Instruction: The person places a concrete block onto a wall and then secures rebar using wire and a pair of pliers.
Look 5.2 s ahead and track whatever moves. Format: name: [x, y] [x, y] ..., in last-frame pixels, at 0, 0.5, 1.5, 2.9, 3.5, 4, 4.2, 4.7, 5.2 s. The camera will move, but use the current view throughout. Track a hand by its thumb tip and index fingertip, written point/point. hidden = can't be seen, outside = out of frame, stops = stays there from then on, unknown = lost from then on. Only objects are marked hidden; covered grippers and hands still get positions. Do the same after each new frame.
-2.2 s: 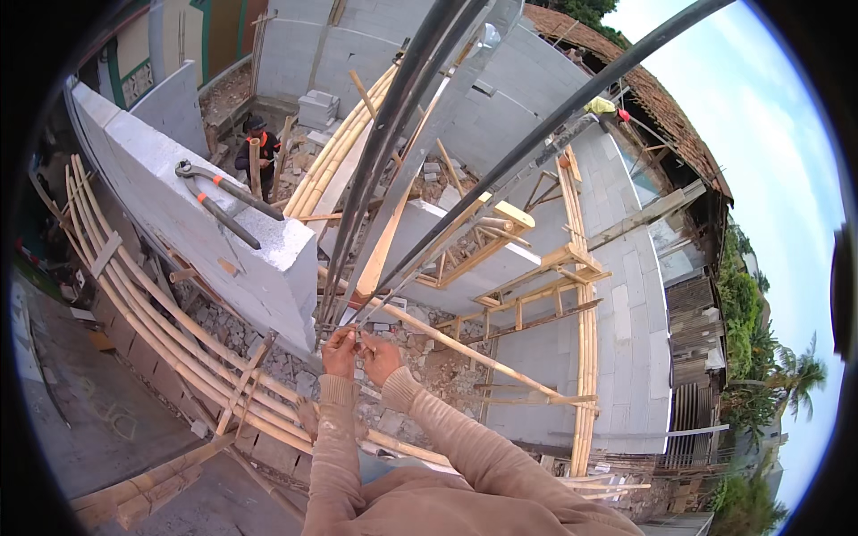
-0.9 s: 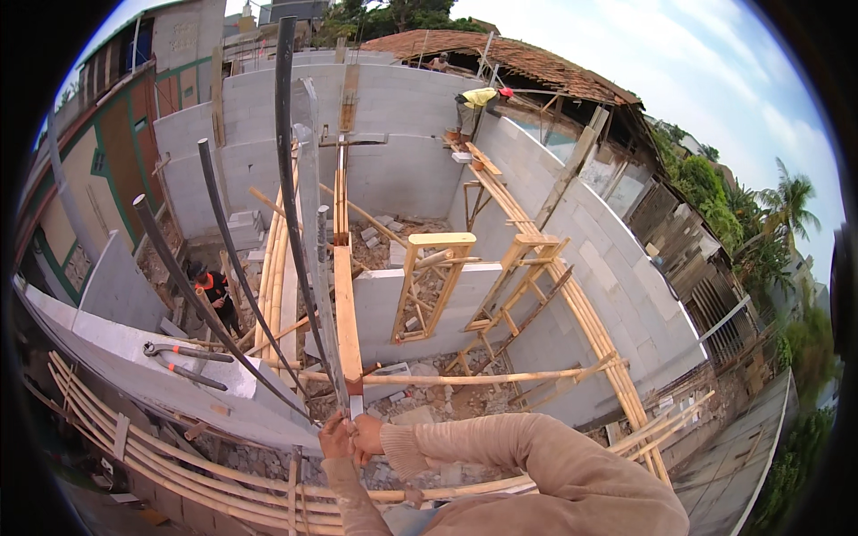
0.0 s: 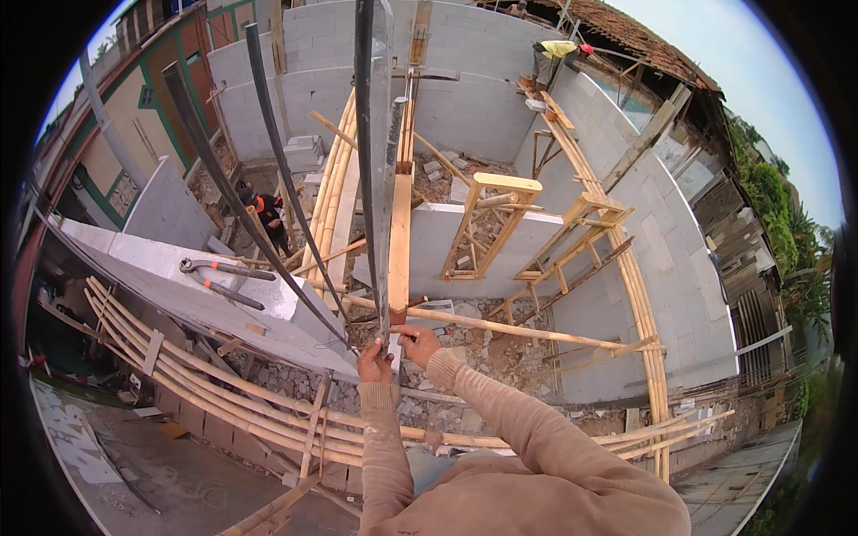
thin tie wire: [390, 338] [383, 341] [378, 358] [392, 361] [395, 352] [388, 347] [383, 349] [388, 345] hidden
left hand: [375, 339]/[376, 341] [376, 342]/[376, 339] [372, 355]/[375, 351] [380, 350]/[383, 345] [382, 349]/[388, 339] [386, 351]/[391, 346] [377, 351]/[380, 350] [382, 342]/[389, 344] [393, 341]/[399, 344]
right hand: [402, 340]/[394, 332] [402, 343]/[393, 340] [381, 364]/[387, 359] [408, 383]/[405, 373] [399, 359]/[403, 343] [391, 346]/[392, 342] [388, 345]/[387, 350] [403, 345]/[401, 344] [232, 364]/[211, 324]

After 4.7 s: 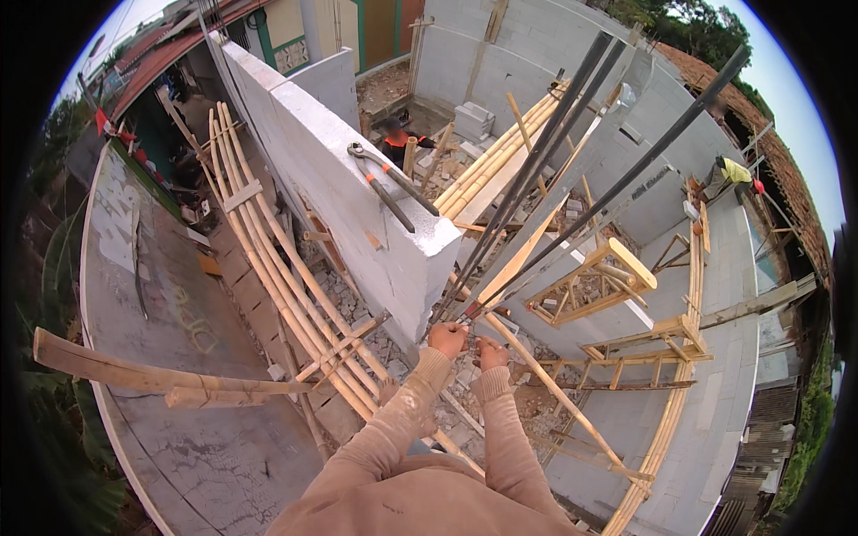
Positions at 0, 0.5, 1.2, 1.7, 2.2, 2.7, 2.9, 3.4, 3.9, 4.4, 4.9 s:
pliers with orange-banded handles: [383, 178] [383, 178] [369, 246] [484, 398] [473, 363] [474, 361] [469, 364] [464, 372] [491, 348] [490, 323] [469, 372]
thin tie wire: [468, 331] hidden hidden [461, 331] [462, 332] [462, 333] [460, 335] [451, 326] [446, 323] [451, 320] [451, 327]
left hand: [466, 325]/[470, 331] [475, 331]/[477, 336] [472, 332]/[470, 335] [463, 335]/[460, 328] [462, 336]/[458, 327] [461, 340]/[459, 332] [459, 342]/[458, 334] [451, 327]/[455, 320] [442, 323]/[445, 318] [449, 322]/[450, 317] [448, 329]/[449, 327]
right hand: [480, 339]/[479, 337] [354, 259]/[363, 215] [389, 298]/[401, 271] [468, 419]/[460, 411] [475, 392]/[466, 377] [478, 392]/[471, 387] [468, 393]/[465, 390] [456, 397]/[455, 386] [501, 367]/[511, 347] [509, 323]/[510, 314] [458, 392]/[447, 403]

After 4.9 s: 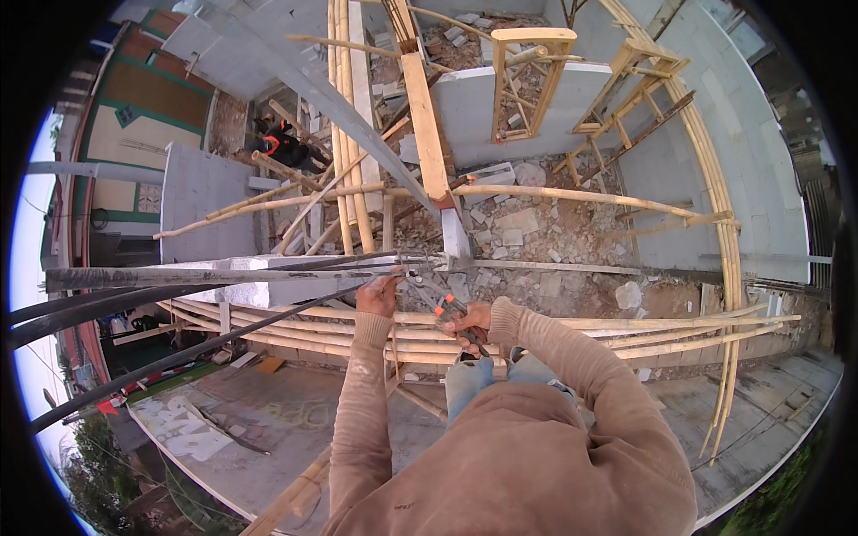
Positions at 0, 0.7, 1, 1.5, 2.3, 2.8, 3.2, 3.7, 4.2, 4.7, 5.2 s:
pliers with orange-banded handles: [441, 303] [431, 292] [437, 300] [430, 297] [626, 349] [577, 330] [597, 286] [341, 154] [221, 263] [234, 249] outside
left hand: [396, 278]/[396, 275] [387, 261]/[383, 277] [392, 262]/[383, 276] [405, 282]/[408, 286] [343, 269]/[315, 261] [331, 228]/[322, 235] [328, 222]/[317, 226] [343, 270]/[343, 273] [268, 377]/[275, 368] [214, 298]/[210, 301] [213, 288]/[210, 306]
right hand: [449, 326]/[455, 338] [453, 316]/[457, 297] [443, 320]/[458, 326] [429, 315]/[456, 310] [617, 374]/[620, 371] [578, 340]/[585, 343] [592, 297]/[600, 301] [349, 170]/[345, 153] [247, 294]/[256, 266] [250, 282]/[264, 263] [332, 29]/[340, 31]

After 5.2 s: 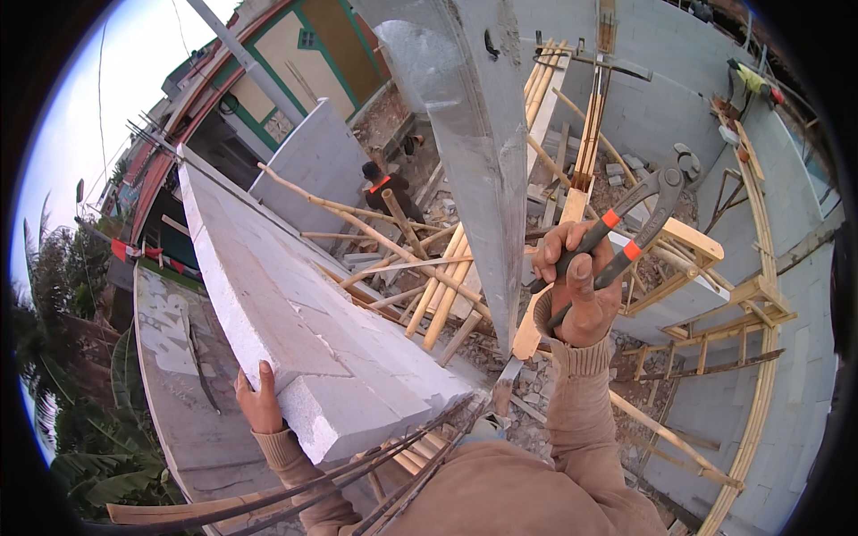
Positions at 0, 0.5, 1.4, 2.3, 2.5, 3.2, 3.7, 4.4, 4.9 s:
pliers with orange-banded handles: [626, 230] [554, 197] [432, 159] [251, 347] [235, 341] [222, 386] [245, 398] [274, 369] [273, 362]
left hand: [264, 361]/[252, 358] [278, 371]/[255, 368] [291, 376]/[256, 372] [285, 391]/[260, 385] [282, 388]/[260, 383] [241, 455]/[255, 458] outside outside outside
right hand: [578, 269]/[573, 240] [521, 284]/[487, 198] [482, 203]/[443, 212] [270, 351]/[251, 326] [263, 346]/[231, 318] [250, 388]/[241, 380] [277, 386]/[252, 388] [292, 344]/[264, 352] [291, 335]/[255, 348]

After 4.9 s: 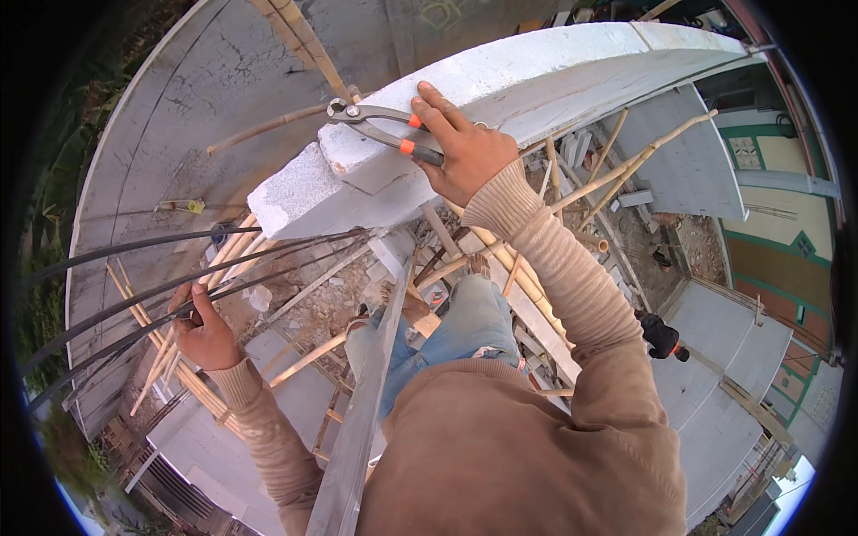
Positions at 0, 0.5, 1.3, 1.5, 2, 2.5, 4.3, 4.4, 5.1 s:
pliers with orange-banded handles: [397, 130] [403, 143] [413, 138] [419, 114] [410, 92] [420, 109] [441, 79] stops
left hand: [195, 286]/[190, 281] [198, 308]/[185, 306] [204, 292]/[190, 285] [211, 297]/[189, 298] [313, 427]/[312, 411] [421, 322]/[426, 302] [443, 306]/[446, 307] [442, 306]/[446, 307] [426, 299]/[428, 294]
right hand: [430, 159]/[423, 105] [440, 153]/[418, 100] [451, 149]/[418, 99] [454, 130]/[425, 83] [445, 119]/[421, 65] [447, 118]/[428, 62] [513, 83]/[489, 31] [518, 83]/[491, 30] [541, 43]/[504, 14]

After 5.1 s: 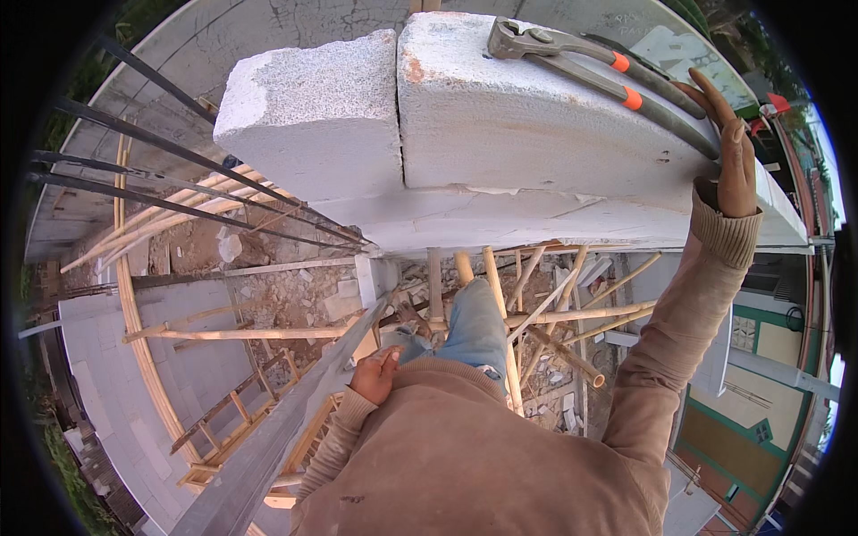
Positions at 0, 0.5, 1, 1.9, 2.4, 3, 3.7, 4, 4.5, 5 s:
thin tie wire: hidden [395, 308] [386, 304] [329, 281] [295, 238] [278, 237] [267, 237] stops
left hand: [395, 353]/[399, 348] [409, 316]/[410, 298] [387, 306]/[389, 298] [244, 309]/[237, 293] [272, 252]/[262, 226] [265, 248]/[254, 223] [244, 238]/[254, 231] [245, 238]/[256, 229] [259, 247]/[260, 243] [250, 245]/[256, 245]
right hand: [738, 126]/[697, 75] [764, 248]/[786, 206] [411, 326]/[403, 305] [351, 290]/[342, 278] [328, 253]/[318, 250] [303, 256]/[299, 248] [279, 239]/[276, 239] [269, 238]/[265, 246] [264, 245]/[268, 245] [276, 252]/[272, 246]

